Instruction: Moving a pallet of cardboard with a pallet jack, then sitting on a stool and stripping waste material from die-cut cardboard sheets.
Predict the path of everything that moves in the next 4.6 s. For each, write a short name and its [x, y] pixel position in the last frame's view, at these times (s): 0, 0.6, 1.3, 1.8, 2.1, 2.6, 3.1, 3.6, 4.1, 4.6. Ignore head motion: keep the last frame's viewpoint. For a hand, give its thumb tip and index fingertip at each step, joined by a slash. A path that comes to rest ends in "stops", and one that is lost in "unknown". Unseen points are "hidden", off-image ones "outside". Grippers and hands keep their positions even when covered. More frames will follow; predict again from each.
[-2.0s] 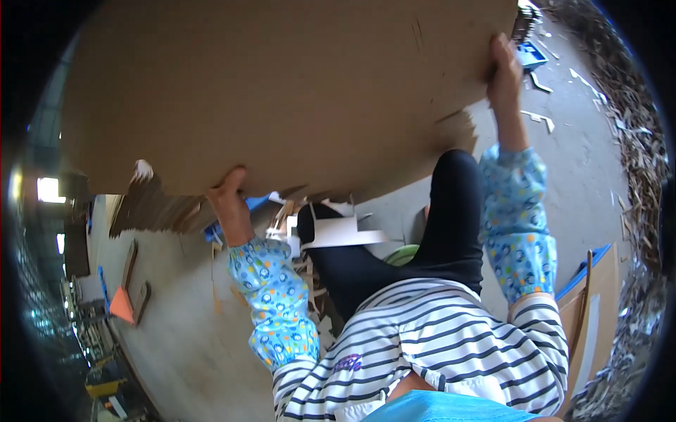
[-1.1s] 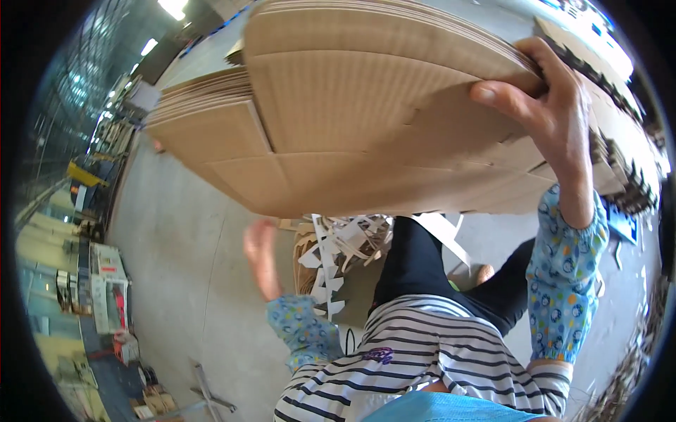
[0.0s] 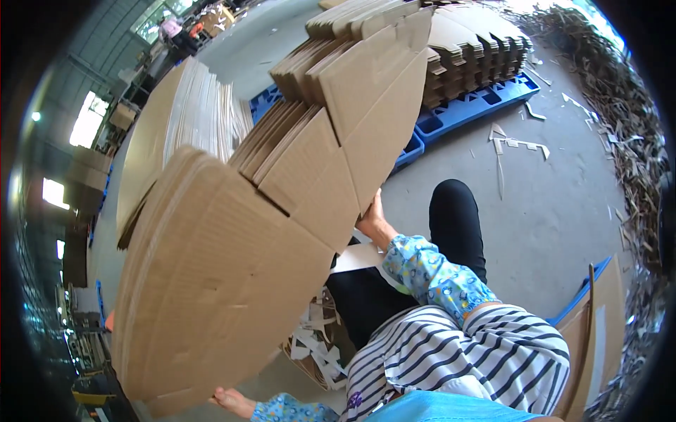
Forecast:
bundle of die-cut cardboard sheets: [269, 222] [256, 63] outside [437, 24] [416, 26] [414, 19] stops
bundle of die-cut cardboard sheets: [150, 142] [150, 142] [150, 142] [150, 142] [150, 142] [150, 142] [150, 142] [130, 177] [140, 164] [146, 164]
white cardboard scrap: [357, 257] [357, 257] [357, 257] [349, 270] [345, 278] [337, 292] hidden hidden hidden hidden
left hand: [214, 391]/[199, 383] [211, 272]/[215, 253] outside/[351, 3] [395, 46]/[386, 57] [393, 73]/[388, 76] [353, 281]/[351, 271] [310, 383]/[302, 398] [310, 342]/[294, 346] [314, 336]/[299, 337] [279, 331]/[270, 329]
right hand: [380, 185]/[354, 187] [461, 22]/[414, 22] [473, 3]/[465, 9] [461, 44]/[471, 57] [453, 46]/[466, 58] [431, 105]/[431, 106] [221, 171]/[213, 153] [158, 201]/[137, 196] [157, 151]/[161, 131] [164, 169]/[176, 167]

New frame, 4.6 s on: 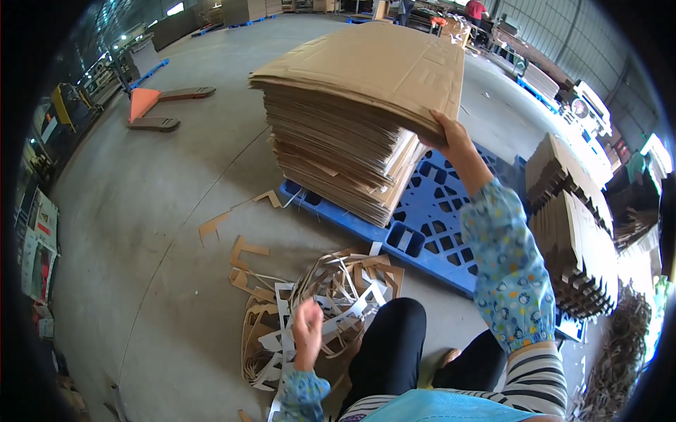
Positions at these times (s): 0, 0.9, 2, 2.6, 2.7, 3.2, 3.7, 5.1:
bundle of die-cut cardboard sheets: [375, 65] [467, 266] [409, 290] [457, 315] [466, 315] [458, 314] [452, 302] [434, 289]
left hand: [318, 312]/[310, 301] [408, 291]/[406, 279] [435, 329]/[434, 330] [472, 320]/[488, 300] [470, 321]/[482, 300] [466, 326]/[480, 305] [489, 322]/[496, 302] [505, 311]/[508, 289]
right hand: [436, 110]/[430, 118] [583, 312]/[578, 307] [547, 350]/[566, 335] [537, 338]/[550, 330] [564, 343]/[565, 339] [537, 349]/[530, 340] [550, 342]/[560, 332] [518, 341]/[528, 337]

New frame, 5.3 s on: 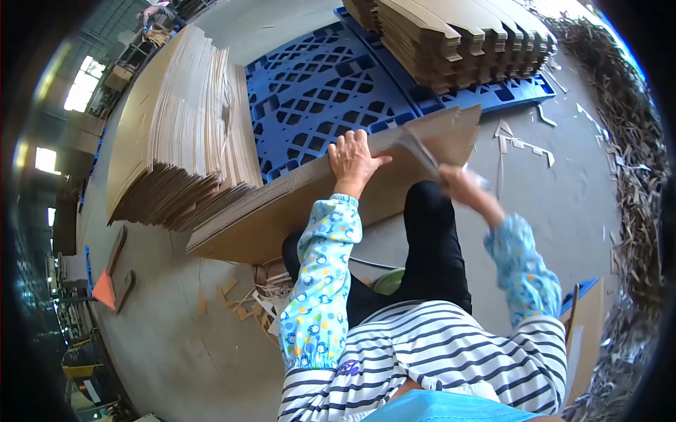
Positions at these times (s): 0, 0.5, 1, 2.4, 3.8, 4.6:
bundle of die-cut cardboard sheets: [333, 190] [348, 199] [341, 202] [324, 217] [300, 211] [356, 106]
bunch of cardboard waste strips: [428, 158] [432, 170] [403, 199] [323, 254] [328, 288] [372, 261]
left hand: [388, 159]/[364, 141] [334, 199]/[316, 173] [297, 214]/[281, 189] [259, 218]/[261, 214] [256, 272]/[245, 261] [256, 179]/[273, 154]
right hand: [444, 191]/[445, 180] [422, 185]/[426, 159] [404, 215]/[402, 187] [335, 204]/[328, 175] [285, 214]/[283, 187] [513, 111]/[518, 79]

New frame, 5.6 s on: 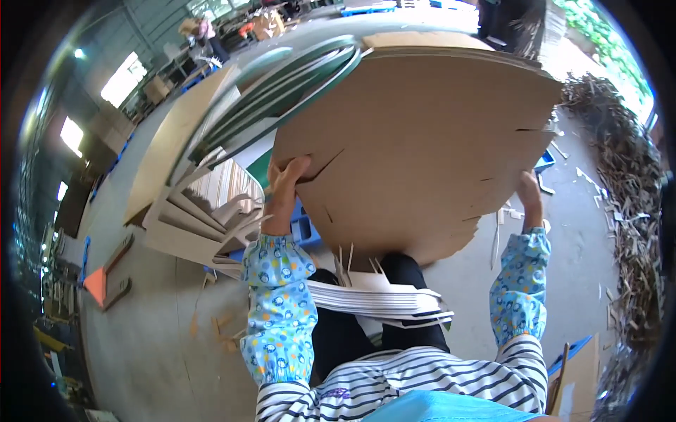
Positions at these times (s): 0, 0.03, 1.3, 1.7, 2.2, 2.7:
bundle of die-cut cardboard sheets: [412, 153] [413, 148] [425, 136] [406, 155] [402, 157] [419, 143]
bunch of cardboard waste strips: [364, 301] [364, 301] [364, 301] [222, 168] [227, 172] [287, 252]
left hand: [309, 158]/[301, 138] [304, 155]/[300, 136] [309, 139]/[299, 122] [280, 99]/[273, 76] [300, 57]/[286, 53] [282, 189]/[277, 173]
right hand: [525, 170]/[516, 156] [524, 170]/[515, 156] [503, 212]/[499, 211] [440, 32]/[443, 20] [381, 23]/[399, 36] [370, 26]/[375, 24]

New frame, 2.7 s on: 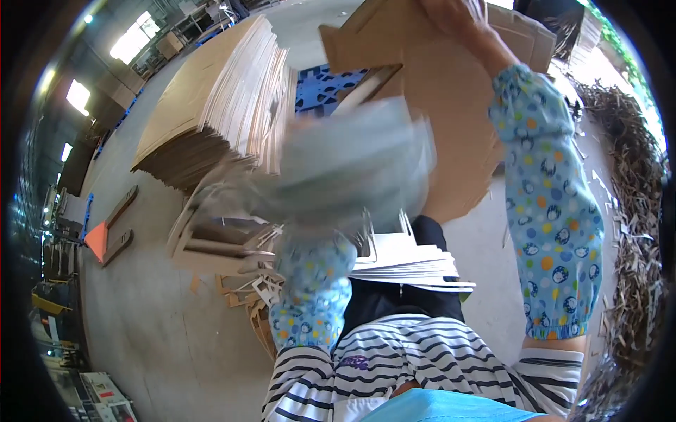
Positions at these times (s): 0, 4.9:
bunch of cardboard waste strips: [301, 200] [203, 275]
left hand: [308, 131]/[302, 117] [200, 335]/[194, 334]

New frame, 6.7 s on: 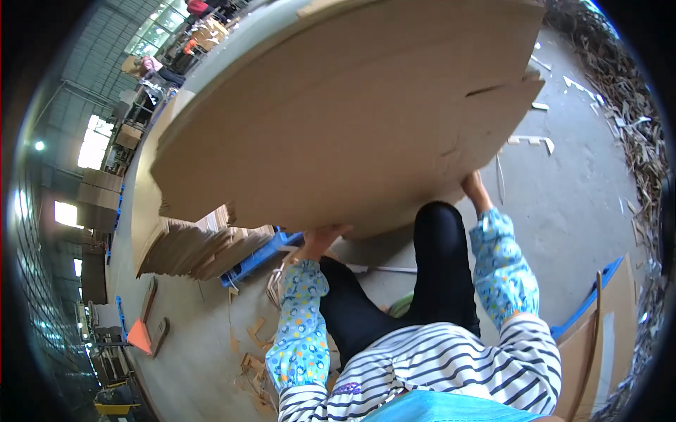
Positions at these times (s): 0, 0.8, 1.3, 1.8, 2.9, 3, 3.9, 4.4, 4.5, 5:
bundle of die-cut cardboard sheets: [349, 127] [250, 216] [260, 259] [238, 299] [231, 263] [232, 262] [143, 112] outside outside outside
left hand: [351, 229]/[338, 203] [315, 267]/[305, 257] [338, 279]/[326, 273] [215, 390]/[195, 389] [205, 388]/[193, 385] [215, 389]/[204, 385] [202, 304]/[207, 287] [143, 184]/[169, 157] [137, 145]/[166, 119] [295, 57]/[297, 56]
right hand: [456, 165]/[454, 154] [342, 105]/[340, 89] [268, 152]/[273, 146] [257, 169]/[261, 157] [370, 177]/[352, 190] [367, 168]/[350, 179] unknown

